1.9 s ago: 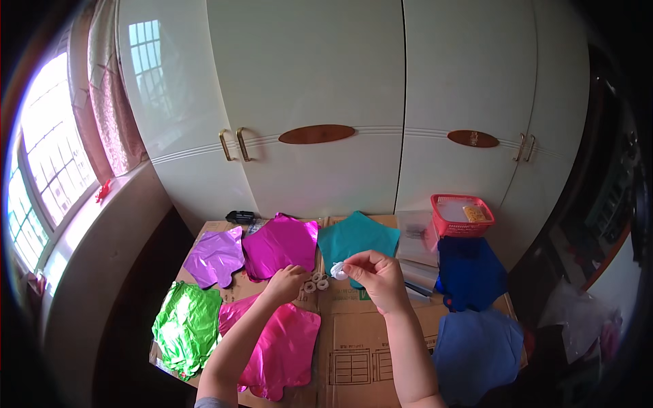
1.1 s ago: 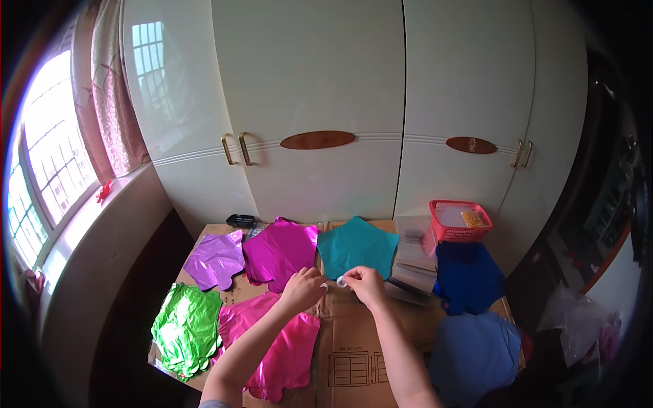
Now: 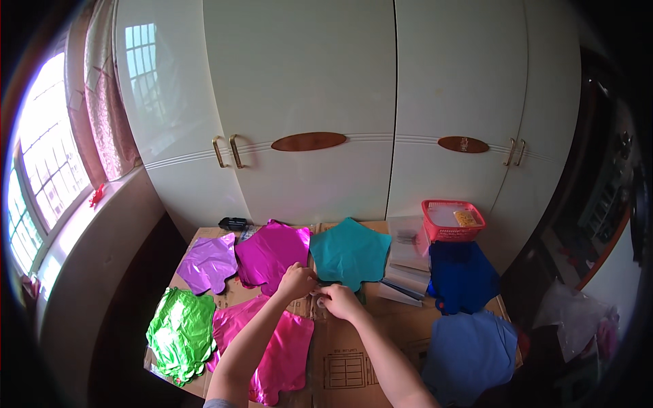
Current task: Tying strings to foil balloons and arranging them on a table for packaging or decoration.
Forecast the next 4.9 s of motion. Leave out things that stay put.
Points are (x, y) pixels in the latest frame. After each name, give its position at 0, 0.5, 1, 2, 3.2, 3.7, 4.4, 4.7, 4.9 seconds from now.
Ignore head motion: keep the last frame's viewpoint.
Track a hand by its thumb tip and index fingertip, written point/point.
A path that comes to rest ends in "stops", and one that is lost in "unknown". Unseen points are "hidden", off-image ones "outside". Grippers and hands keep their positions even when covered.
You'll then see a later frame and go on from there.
white ribbon coil: (321, 301) (322, 300) (321, 300) (318, 288) (304, 293) stops
left hand: (314, 281)/(313, 278) (311, 280)/(308, 277) (313, 286)/(313, 283) (306, 296)/(305, 295) (284, 322)/(275, 292) outside outside outside outside
right hand: (320, 298)/(315, 289) (319, 297)/(315, 290) (319, 296)/(315, 291) (321, 283)/(323, 281) (328, 311)/(322, 303) outside outside outside outside

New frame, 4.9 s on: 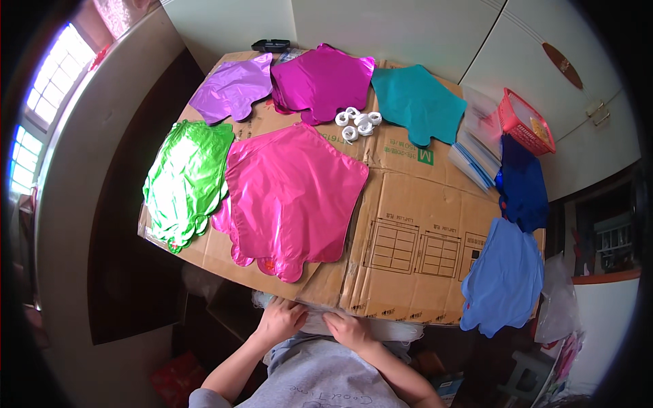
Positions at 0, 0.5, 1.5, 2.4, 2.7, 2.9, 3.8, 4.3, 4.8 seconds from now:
white ribbon, wound into a coil: hidden hidden (312, 316) (309, 358) (297, 358) (290, 360) (398, 332) (392, 127) (395, 123)
left hand: (305, 316)/(304, 309) (304, 317)/(303, 312) (303, 316)/(302, 309) (209, 312)/(202, 312) (134, 269)/(137, 281) (91, 252)/(100, 263) (497, 39)/(471, 87) (330, 48)/(341, 32) (312, 60)/(328, 18)
right hand: (327, 319)/(328, 317) (326, 316)/(326, 314) (320, 321)/(324, 321) (417, 381)/(425, 380) (499, 364)/(505, 362) (524, 342)/(525, 344) (513, 238)/(464, 256) (409, 163)/(398, 166) (431, 193)/(411, 194)

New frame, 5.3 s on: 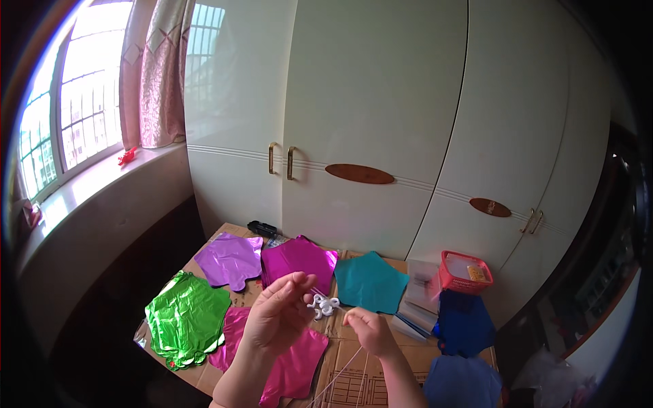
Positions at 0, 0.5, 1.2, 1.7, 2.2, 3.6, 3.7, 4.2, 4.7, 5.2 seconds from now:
white ribbon, wound into a coil: (335, 306) (355, 323) (336, 344) outside outside (170, 401) (155, 385) outside (311, 299) (363, 320)
left hand: (287, 286)/(300, 271) (322, 338)/(329, 342) (316, 348)/(321, 351) outside outside/(233, 407) (108, 372)/(108, 372) (75, 343)/(73, 336) (120, 195)/(136, 180) (296, 298)/(296, 293) (337, 324)/(344, 329)
right hand: (351, 316)/(346, 323) (381, 310)/(371, 318) (344, 339)/(334, 342) outside outside outside outside (442, 368)/(430, 374) (462, 354)/(461, 304) (386, 305)/(375, 314)

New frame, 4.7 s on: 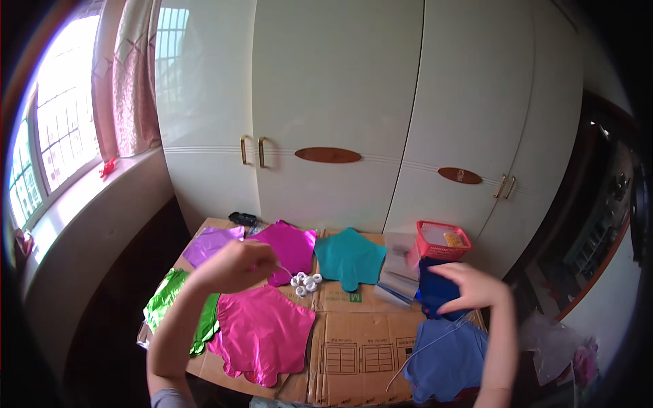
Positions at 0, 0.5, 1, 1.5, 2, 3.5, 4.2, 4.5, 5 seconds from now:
white ribbon, wound into a coil: (286, 271) (338, 288) (319, 290) (322, 288) (318, 279) (319, 285) (327, 287) (323, 280) (330, 281)
left hand: (272, 272)/(272, 267) (313, 292)/(321, 297) (312, 289)/(319, 292) (315, 287)/(325, 285) (314, 289)/(323, 287) (310, 291)/(322, 289) (321, 293)/(329, 290) (316, 286)/(328, 279) (322, 293)/(330, 281)
right hand: (442, 315)/(434, 266) (359, 272)/(350, 281) (334, 283)/(335, 281) (328, 302)/(326, 296) (325, 303)/(322, 301) (330, 302)/(327, 302) (334, 288)/(335, 284) (328, 289)/(328, 282) (326, 290)/(337, 291)

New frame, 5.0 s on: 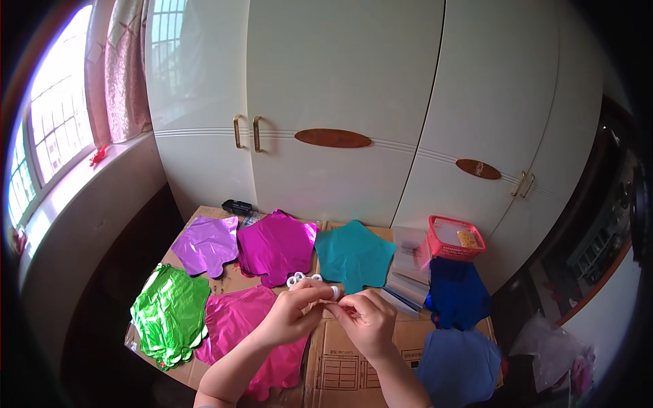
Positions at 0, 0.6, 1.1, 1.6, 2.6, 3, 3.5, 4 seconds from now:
white ribbon, wound into a coil: (335, 293) (333, 314) (329, 291) (331, 305) (340, 288) (347, 288) (334, 292) (319, 286)
left hand: (325, 307)/(335, 293) (327, 308)/(333, 319) (324, 294)/(335, 295) (326, 308)/(332, 311) (301, 284)/(297, 279) (302, 283)/(297, 281) (297, 290)/(289, 284) (293, 292)/(290, 288)
right hand: (330, 303)/(343, 305) (340, 315)/(346, 310) (340, 305)/(334, 298) (336, 311)/(330, 296) (346, 285)/(344, 281) (354, 286)/(351, 281) (337, 288)/(337, 287) (317, 283)/(322, 283)

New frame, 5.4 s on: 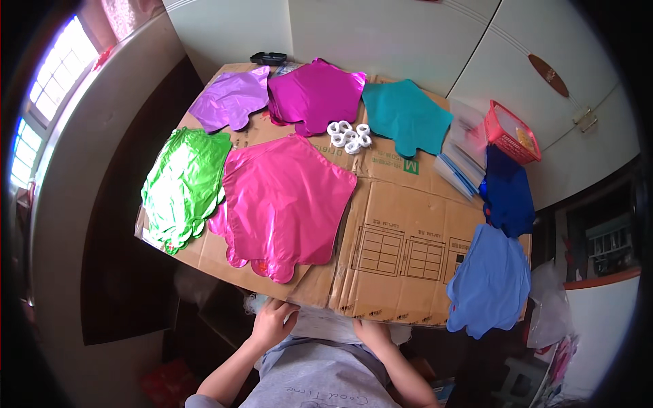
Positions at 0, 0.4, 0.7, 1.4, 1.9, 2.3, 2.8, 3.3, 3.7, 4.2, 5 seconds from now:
white ribbon strand: hidden (337, 330) (327, 342) (199, 351) (383, 270) (395, 146) (410, 141) (400, 166) (364, 161) (361, 136) (255, 352)
left hand: (295, 314)/(296, 310) (331, 333)/(332, 320) (278, 338)/(277, 334) (48, 274)/(53, 262) (440, 216)/(436, 206) (356, 119)/(360, 128) (374, 133)/(387, 126) (378, 157)/(393, 158) (339, 164)/(350, 165) (361, 137)/(365, 130) (251, 352)/(260, 354)
right hand: (355, 316)/(357, 306) (345, 332)/(346, 323) (379, 352)/(377, 347) (427, 361)/(424, 355) (410, 222)/(365, 170) (427, 132)/(413, 168) (437, 152)/(426, 159) (408, 141)/(400, 145) (394, 155)/(383, 158) (351, 189)/(342, 198) (304, 341)/(302, 338)

